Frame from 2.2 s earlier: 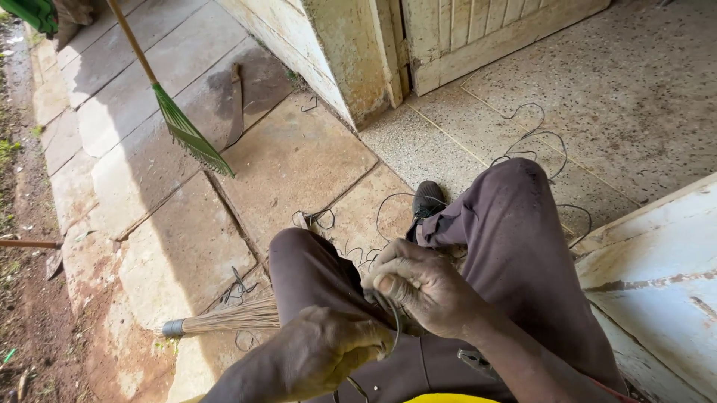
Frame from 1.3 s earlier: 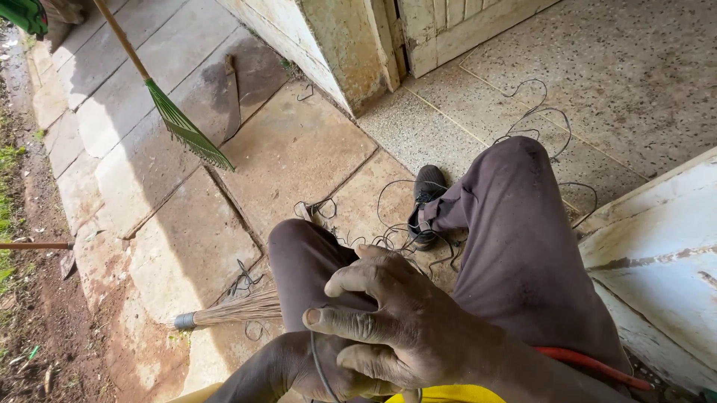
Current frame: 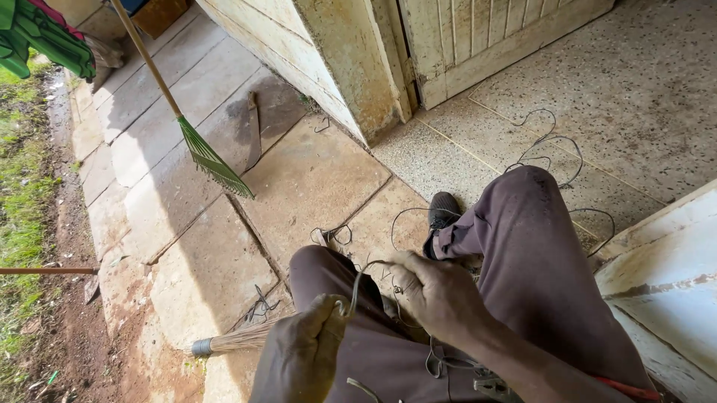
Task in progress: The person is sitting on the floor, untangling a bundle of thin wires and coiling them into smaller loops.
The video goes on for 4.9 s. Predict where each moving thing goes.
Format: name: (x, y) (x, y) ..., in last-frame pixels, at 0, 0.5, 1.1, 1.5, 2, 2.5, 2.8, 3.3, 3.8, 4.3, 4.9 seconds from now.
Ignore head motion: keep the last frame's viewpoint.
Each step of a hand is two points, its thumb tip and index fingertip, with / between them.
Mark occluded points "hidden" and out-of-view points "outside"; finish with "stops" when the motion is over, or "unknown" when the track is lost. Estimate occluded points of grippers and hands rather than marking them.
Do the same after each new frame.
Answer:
tangled bundle of thin dark wire: (358, 285) (315, 327) (429, 313) (437, 293) (398, 286) (381, 314) (379, 315) (384, 316) (387, 301) (378, 308) (383, 303)
left hand: (344, 316)/(350, 315) (252, 285)/(245, 272) (367, 288)/(355, 257) (405, 357)/(411, 310) (374, 346)/(381, 324) (360, 337)/(365, 319) (373, 325)/(371, 323) (380, 333)/(375, 309) (381, 317)/(378, 300) (353, 317)/(351, 308) (359, 310)/(376, 297)
right hand: (394, 280)/(385, 271) (395, 371)/(402, 366) (426, 251)/(411, 252) (483, 223)/(471, 218) (438, 258)/(441, 230) (393, 327)/(386, 321) (392, 314)/(385, 303) (401, 318)/(397, 326) (407, 311)/(400, 313) (405, 330)/(394, 322) (405, 322)/(393, 317)

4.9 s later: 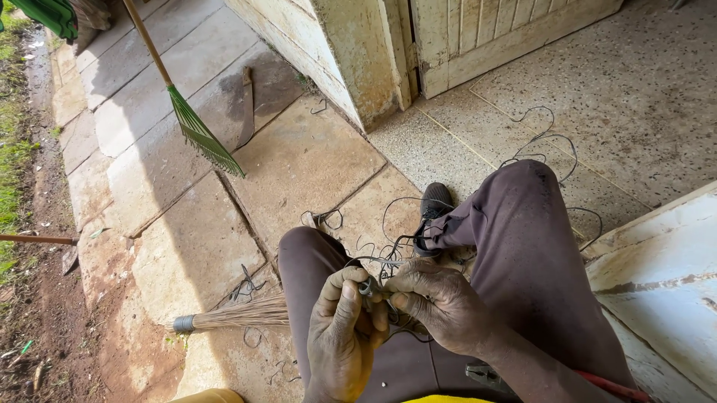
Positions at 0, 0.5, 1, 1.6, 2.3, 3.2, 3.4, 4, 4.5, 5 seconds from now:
tangled bundle of thin dark wire: (372, 285) (370, 287) (376, 293) (361, 287) (383, 287) (372, 284) (378, 297) (374, 297) (362, 297) (366, 301)
left hand: (348, 290)/(366, 279) (361, 281)/(379, 280) (356, 291)/(376, 280) (350, 288)/(355, 273) (378, 293)/(384, 278) (365, 301)/(362, 292) (381, 326)/(371, 321) (383, 324)/(371, 322) (357, 336)/(347, 330) (376, 348)/(367, 339)
right hand: (394, 305)/(381, 299) (379, 323)/(377, 320) (390, 294)/(382, 291) (381, 298)/(377, 303) (397, 300)/(392, 291) (394, 303)/(383, 297) (394, 303)/(387, 300) (387, 309)/(382, 306) (391, 318)/(383, 314) (388, 318)/(377, 318)

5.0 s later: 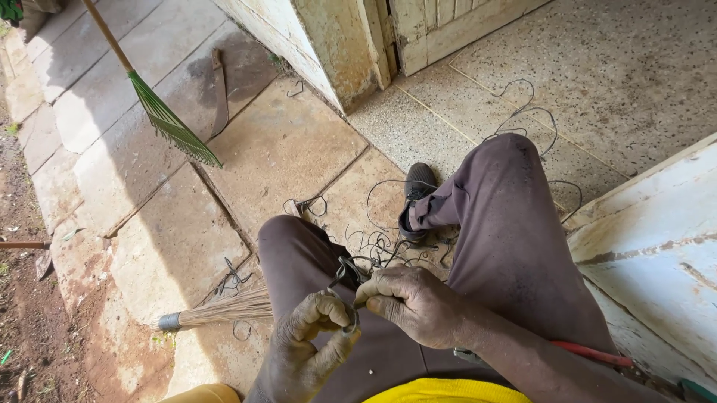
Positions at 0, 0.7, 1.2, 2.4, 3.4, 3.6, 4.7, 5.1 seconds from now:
tangled bundle of thin dark wire: (347, 285) (356, 272) (351, 275) (358, 241) (373, 239) (363, 236) (361, 246) (352, 246)
left hand: (358, 332)/(348, 324) (369, 301)/(365, 295) (367, 313)/(352, 308) (367, 277)/(376, 258) (395, 270)/(383, 240) (383, 257)/(376, 245) (381, 278)/(391, 249) (380, 275)/(388, 260)
right hand: (370, 302)/(359, 302) (376, 288)/(371, 278) (379, 298)/(370, 294) (384, 278)/(379, 263) (415, 233)/(402, 233) (403, 244)/(389, 239) (397, 261)/(412, 263) (383, 271)/(401, 265)

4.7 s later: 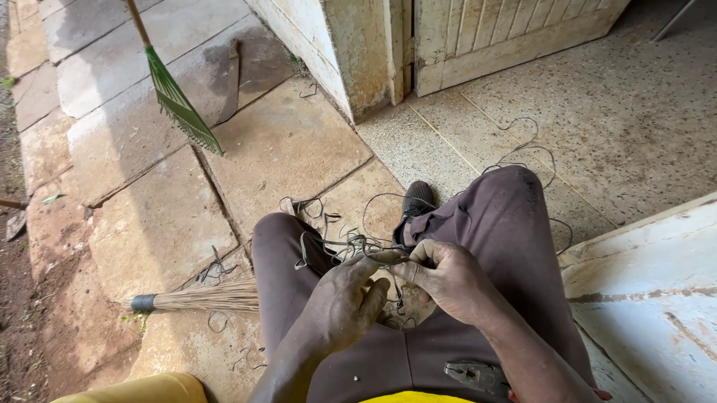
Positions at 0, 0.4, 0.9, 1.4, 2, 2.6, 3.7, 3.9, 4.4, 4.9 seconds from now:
tangled bundle of thin dark wire: (364, 252) (357, 250) (372, 255) (381, 266) (387, 261) (385, 264) (375, 246) (381, 236) (390, 260) (384, 240)
left hand: (382, 285)/(394, 258) (387, 281)/(391, 268) (372, 262)/(364, 256) (375, 258)/(380, 253) (368, 255)/(366, 253) (370, 248)/(371, 257) (342, 237)/(348, 240) (339, 233)/(344, 235) (347, 245)/(352, 248) (360, 241)/(365, 244)
right hand: (396, 270)/(410, 275) (384, 278)/(401, 275) (385, 277)/(397, 272) (383, 282)/(399, 277) (391, 268)/(399, 250) (413, 233)/(417, 269) (431, 269)/(390, 238) (425, 261)/(415, 214) (386, 274)/(367, 245) (410, 227)/(394, 240)

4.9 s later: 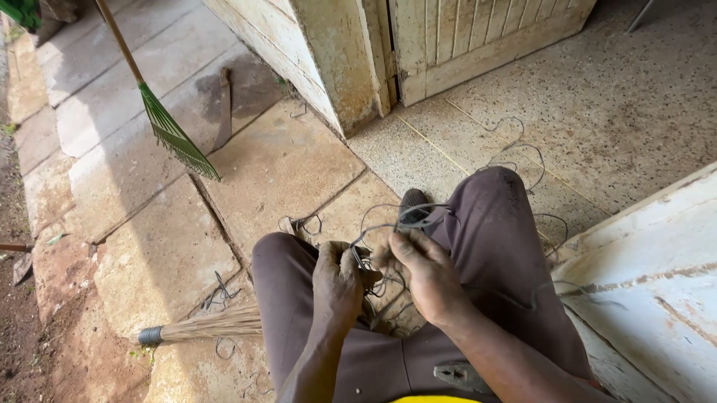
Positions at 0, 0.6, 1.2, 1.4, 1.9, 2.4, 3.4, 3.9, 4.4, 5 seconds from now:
tangled bundle of thin dark wire: (375, 246) (438, 274) (389, 252) (384, 249) (388, 252) (385, 236) (374, 232) (315, 204) (301, 206) (334, 238)
left hand: (353, 249)/(359, 252) (413, 273)/(417, 265) (377, 257)/(378, 246) (354, 257)/(367, 232) (359, 248)/(364, 213) (362, 239)/(356, 208) (342, 214)/(346, 205) (238, 193)/(231, 181) (236, 179)/(235, 170) (318, 201)/(319, 192)
right hand: (398, 232)/(384, 246) (482, 189)/(463, 202) (408, 224)/(386, 228) (406, 222)/(383, 236) (406, 214)/(384, 218) (408, 188)/(385, 196) (392, 195)/(375, 211) (404, 203)/(395, 205) (374, 210)/(380, 204) (337, 228)/(329, 232)

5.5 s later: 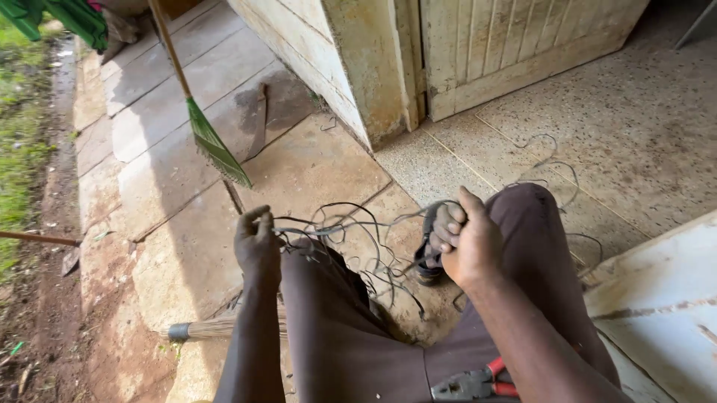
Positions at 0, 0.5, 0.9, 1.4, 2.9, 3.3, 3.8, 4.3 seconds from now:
tangled bundle of thin dark wire: (336, 229) (329, 252) (331, 256) (349, 278) (365, 229) (327, 230) (243, 221) (346, 209)
left hand: (269, 207)/(269, 200) (310, 205)/(315, 196) (312, 203)/(314, 194) (347, 220)/(349, 211) (361, 237)/(354, 220) (257, 227)/(250, 212) (100, 267)/(61, 239) (268, 211)/(282, 212)
right hand: (457, 187)/(460, 216) (349, 261)/(342, 259) (334, 278)/(330, 274) (338, 264)/(339, 273) (370, 245)/(355, 243) (488, 196)/(466, 201) (449, 206)/(436, 209) (420, 265)/(428, 259)

